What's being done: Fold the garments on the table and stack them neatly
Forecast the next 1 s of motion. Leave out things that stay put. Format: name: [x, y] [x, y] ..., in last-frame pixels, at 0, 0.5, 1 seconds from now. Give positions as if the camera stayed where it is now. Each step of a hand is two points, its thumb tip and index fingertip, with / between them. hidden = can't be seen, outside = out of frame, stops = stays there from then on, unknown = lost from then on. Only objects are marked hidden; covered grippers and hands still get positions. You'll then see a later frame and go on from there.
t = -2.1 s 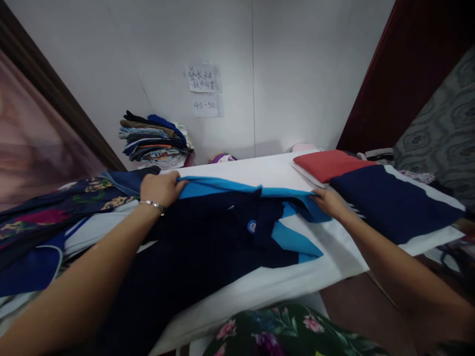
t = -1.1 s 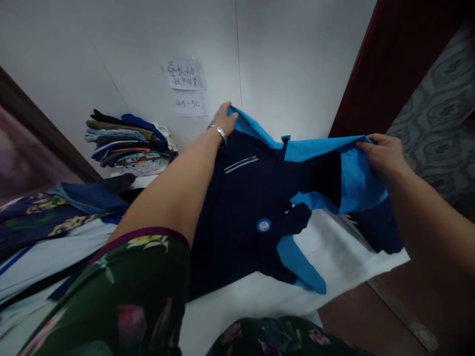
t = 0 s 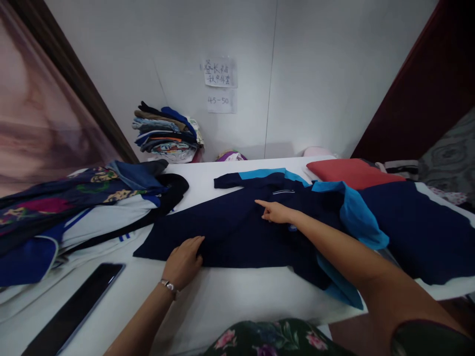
left hand: [197, 254]/[206, 238] [187, 222]/[193, 217] [199, 190]/[198, 186]
right hand: [264, 217]/[254, 201] [252, 208]/[248, 206] [239, 207]/[233, 197]

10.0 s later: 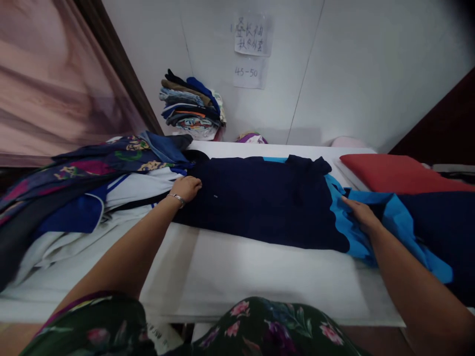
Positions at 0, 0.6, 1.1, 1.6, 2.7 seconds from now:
navy and turquoise hooded jacket: [267, 202] [268, 200] [267, 199] [265, 198] [282, 204]
left hand: [200, 187]/[201, 188] [222, 198]/[223, 194] [221, 189]/[218, 191] [222, 184]/[221, 181] [324, 151]/[319, 151]

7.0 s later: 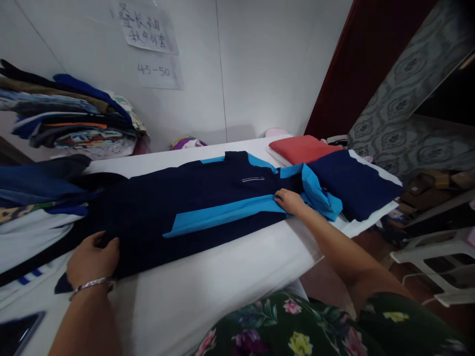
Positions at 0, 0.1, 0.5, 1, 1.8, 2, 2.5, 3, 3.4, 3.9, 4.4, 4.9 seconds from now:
navy and turquoise hooded jacket: [215, 203] [215, 203] [216, 204] [214, 202] [213, 205] [213, 206] [212, 210] [218, 225] [217, 223] [212, 218] [213, 220] [218, 224]
left hand: [123, 236]/[110, 231] [121, 231]/[103, 224] [167, 226]/[156, 218] unknown
right hand: [275, 198]/[273, 196] [272, 200]/[269, 191] [252, 227]/[248, 208] [261, 219]/[260, 203] [280, 225]/[267, 215] [283, 221]/[268, 212] [291, 218]/[273, 212] [283, 244]/[265, 230] [254, 235]/[247, 218] [265, 231]/[262, 215] [322, 211]/[328, 195] [242, 200]/[239, 186]

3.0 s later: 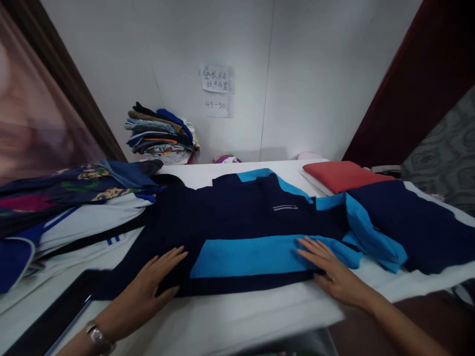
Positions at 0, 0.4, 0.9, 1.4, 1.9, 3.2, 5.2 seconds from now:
left hand: [174, 284]/[190, 252] [210, 253]/[208, 233] [198, 259]/[206, 251] [206, 254]/[212, 239] [211, 253]/[208, 233] [180, 188]/[180, 184] [167, 184]/[167, 184]
right hand: [315, 271]/[295, 249] [282, 253]/[276, 233] [295, 251]/[292, 233] [368, 245]/[376, 227] [274, 214]/[271, 199] [273, 209]/[275, 200] [351, 121]/[357, 122]

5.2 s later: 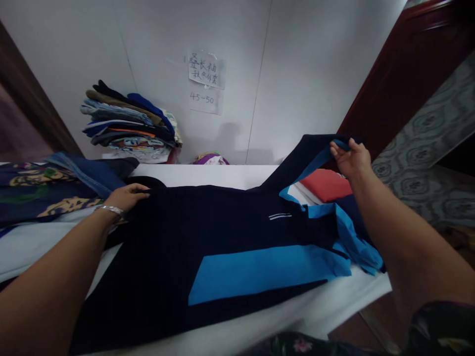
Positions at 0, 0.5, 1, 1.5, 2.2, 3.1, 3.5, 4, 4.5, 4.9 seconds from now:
navy and turquoise hooded jacket: [241, 247] [235, 257] [233, 259] [235, 259] [238, 259] [240, 258] [240, 260] [238, 261] stops
left hand: [149, 191]/[148, 191] [132, 232]/[140, 228] [131, 238]/[139, 238] [127, 239]/[134, 238] [126, 253]/[142, 244] [156, 226]/[159, 222] [196, 246]/[198, 234] [175, 248]/[184, 245] [174, 249]/[183, 243] [180, 244]/[181, 240]
right hand: [348, 140]/[353, 142] [383, 224]/[386, 233] [324, 211]/[324, 207] [302, 202]/[304, 199] [293, 205]/[290, 199] [280, 211]/[278, 205] [292, 239]/[283, 227] [287, 250]/[280, 244] [303, 202]/[302, 202] [310, 214]/[308, 206]

